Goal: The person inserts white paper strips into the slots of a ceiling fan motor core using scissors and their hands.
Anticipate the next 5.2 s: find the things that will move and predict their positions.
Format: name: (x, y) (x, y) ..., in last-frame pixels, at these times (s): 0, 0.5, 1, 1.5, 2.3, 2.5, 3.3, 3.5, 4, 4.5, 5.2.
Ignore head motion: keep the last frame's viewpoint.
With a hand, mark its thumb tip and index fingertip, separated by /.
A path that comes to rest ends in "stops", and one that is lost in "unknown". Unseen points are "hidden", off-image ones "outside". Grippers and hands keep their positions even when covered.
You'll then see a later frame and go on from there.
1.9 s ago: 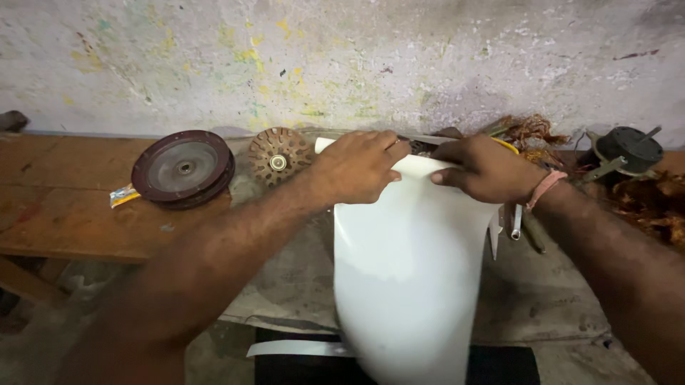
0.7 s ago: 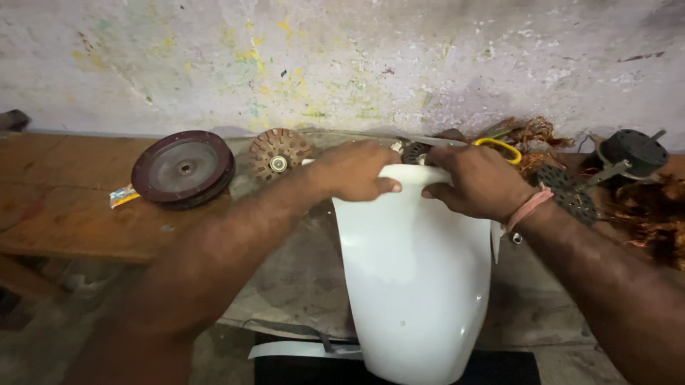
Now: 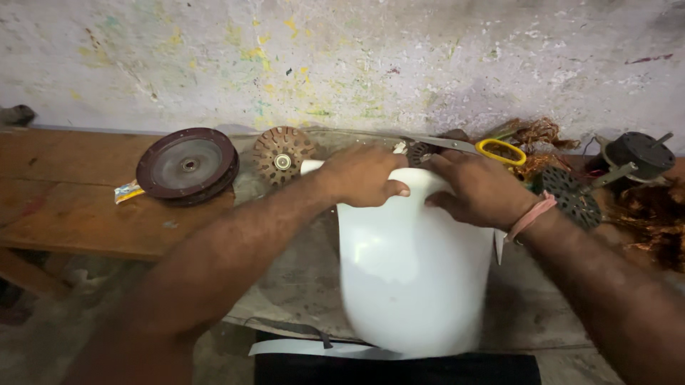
white insulation paper sheet: (412, 255) (411, 249) (418, 243) (406, 234) (407, 220) (395, 198) (393, 179) (391, 185) (388, 183) (400, 184) (367, 121)
left hand: (405, 193)/(400, 173) (403, 202)/(398, 188) (401, 205)/(393, 189) (405, 205)/(406, 172) (404, 211)/(403, 183) (404, 208)/(402, 189) (387, 191)/(397, 176) (385, 198)/(393, 184) (384, 186)/(388, 173) (397, 213)/(400, 200) (421, 165)/(414, 167)
right hand: (431, 202)/(426, 166) (430, 207)/(422, 171) (431, 205)/(434, 178) (427, 207)/(422, 179) (427, 210)/(416, 173) (433, 211)/(422, 173) (432, 200)/(435, 187) (431, 202)/(432, 177) (432, 206)/(428, 187) (447, 173)/(453, 123) (485, 166)/(436, 150)

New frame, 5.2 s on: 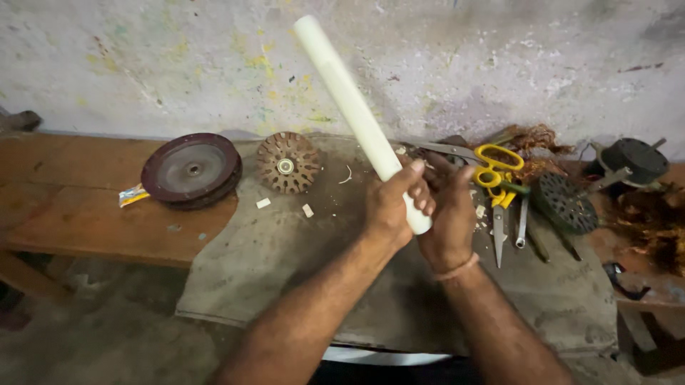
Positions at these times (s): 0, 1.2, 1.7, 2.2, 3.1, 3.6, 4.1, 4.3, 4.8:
white insulation paper sheet: (363, 124) (391, 191) (378, 180) (385, 202) (350, 150) (406, 198) (400, 177) (354, 157) (364, 165)
black tape strip: (626, 284) (626, 284) (626, 284) (626, 284) (626, 284) (626, 284) (626, 284) (626, 284) (610, 272)
left hand: (417, 167)/(410, 169) (368, 197)/(371, 184) (373, 195)/(372, 171) (380, 209)/(381, 188) (375, 152)/(374, 146) (413, 219)/(414, 200) (408, 200)/(402, 189) (367, 163)/(363, 170) (371, 170)/(371, 176)
right hand: (479, 167)/(431, 152) (481, 136)/(431, 106) (455, 177)/(437, 158) (553, 138)/(493, 98) (489, 182)/(439, 174) (407, 203)/(402, 181) (432, 180)/(438, 158) (514, 212)/(531, 199) (629, 292)/(630, 282)

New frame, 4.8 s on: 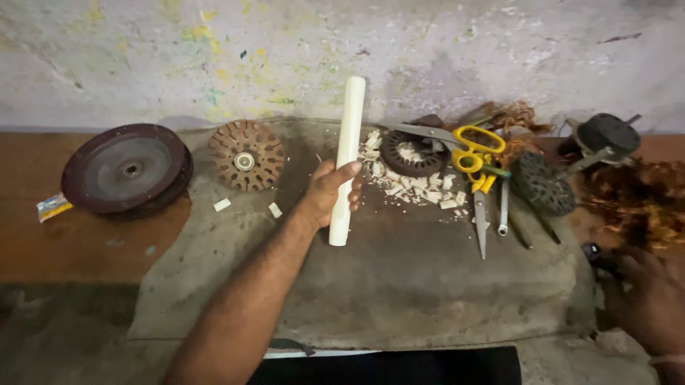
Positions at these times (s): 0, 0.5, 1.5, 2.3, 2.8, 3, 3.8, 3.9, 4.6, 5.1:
white insulation paper sheet: (347, 160) (344, 163) (350, 165) (349, 169) (352, 167) (350, 168) (347, 167) (348, 164) (355, 171) (358, 171)
black tape strip: (598, 260) (531, 228) (316, 127) (310, 143) (321, 157) (326, 154) (342, 157) (347, 156) (351, 165) (349, 168)
left hand: (356, 166)/(355, 172) (355, 167)/(354, 176) (362, 168)/(363, 171) (359, 170)/(360, 174) (359, 165)/(360, 175) (350, 158)/(355, 174) (347, 157)/(357, 175) (346, 156)/(358, 174) (343, 164)/(369, 177) (352, 172)/(370, 188)
right hand: (611, 275)/(611, 265) (610, 265)/(618, 264) (362, 139)/(341, 129) (348, 158)/(338, 145) (368, 167)/(348, 154) (364, 165)/(352, 153) (366, 153)/(364, 158) (370, 154)/(370, 160) (363, 165)/(356, 156) (369, 168)/(362, 166)

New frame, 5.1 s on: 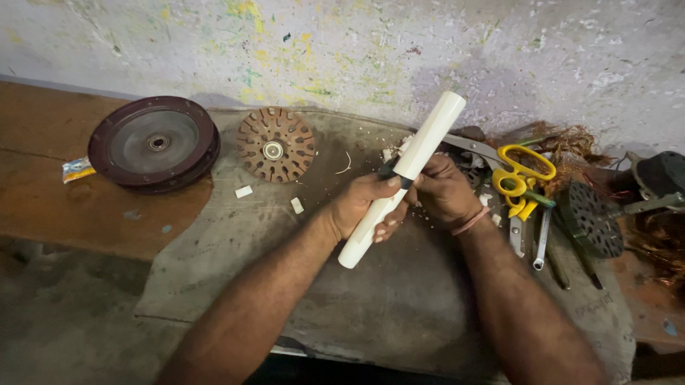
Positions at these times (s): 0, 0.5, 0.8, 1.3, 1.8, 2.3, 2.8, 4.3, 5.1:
white insulation paper sheet: (401, 180) (402, 164) (397, 148) (386, 153) (382, 151) (383, 147) (390, 150) (405, 155) (397, 150)
black tape strip: (398, 179) (400, 159) (408, 157) (404, 163) (403, 163) (403, 155) (406, 159) (413, 164) (424, 155)
left hand: (395, 181)/(411, 200) (418, 181)/(399, 146) (404, 168)/(402, 131) (388, 164)/(389, 132) (391, 161)/(393, 129) (391, 155)/(393, 125) (394, 158)/(398, 129) (404, 166)/(411, 138) (402, 162)/(404, 134)
right hand: (411, 176)/(404, 173) (452, 145)/(451, 139) (466, 146)/(480, 143) (408, 182)/(421, 150) (418, 176)/(418, 167) (419, 161)/(417, 144) (416, 165)/(419, 171) (416, 168)/(424, 164) (444, 161)/(442, 153)

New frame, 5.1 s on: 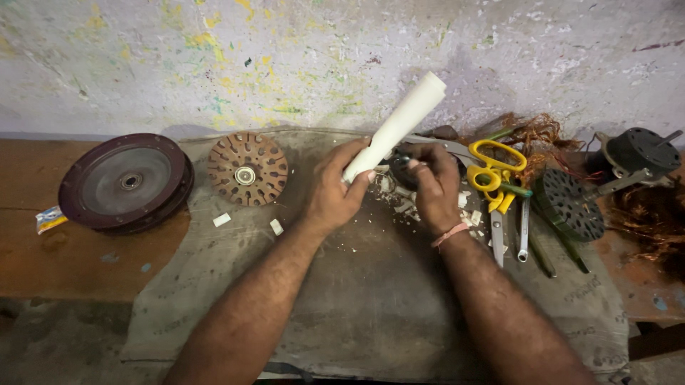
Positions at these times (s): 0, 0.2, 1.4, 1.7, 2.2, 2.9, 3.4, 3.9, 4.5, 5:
white insulation paper sheet: (366, 160) (363, 153) (377, 167) (374, 162) (346, 138) (349, 139) (348, 151) (376, 167) (386, 186) (394, 187)
black tape strip: (394, 161) (392, 164) (380, 176) (380, 168) (373, 165) (379, 169) (380, 176) (389, 178) (394, 169) (398, 171)
left hand: (373, 171)/(370, 143) (367, 169)/(361, 139) (363, 178)/(375, 159) (358, 173)/(369, 152) (340, 155)/(345, 127) (345, 151)/(340, 136) (353, 163)/(346, 139) (357, 179)/(358, 158) (374, 191)/(372, 184) (383, 198)/(403, 183)
right hand: (415, 165)/(412, 157) (425, 154)/(426, 150) (388, 178)/(385, 170) (395, 177)/(394, 167) (398, 191)/(410, 193) (403, 204)/(412, 203) (410, 205)/(417, 201) (416, 197)/(418, 195) (402, 166)/(412, 170) (404, 162)/(402, 170)

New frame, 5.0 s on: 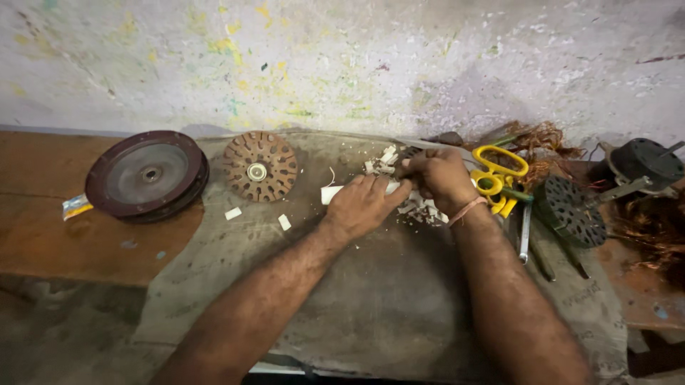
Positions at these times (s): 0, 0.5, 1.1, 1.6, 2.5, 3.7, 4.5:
white insulation paper sheet: (396, 186) (372, 159) (379, 161) (372, 158) (375, 153) (389, 150) (402, 150)
black tape strip: (400, 171) (374, 159) (375, 167) (371, 164) (373, 156) (391, 154) (405, 147)
left hand: (385, 196)/(404, 182) (379, 176)/(375, 142) (373, 176)/(380, 161) (363, 170)/(373, 158) (380, 168)/(373, 148) (375, 183)/(382, 138) (395, 189)/(382, 172)
right hand: (406, 163)/(404, 170) (434, 144)/(427, 153) (396, 164)/(385, 158) (393, 172)/(394, 170) (386, 173)/(392, 176) (389, 164)/(391, 162) (411, 159)/(403, 152)

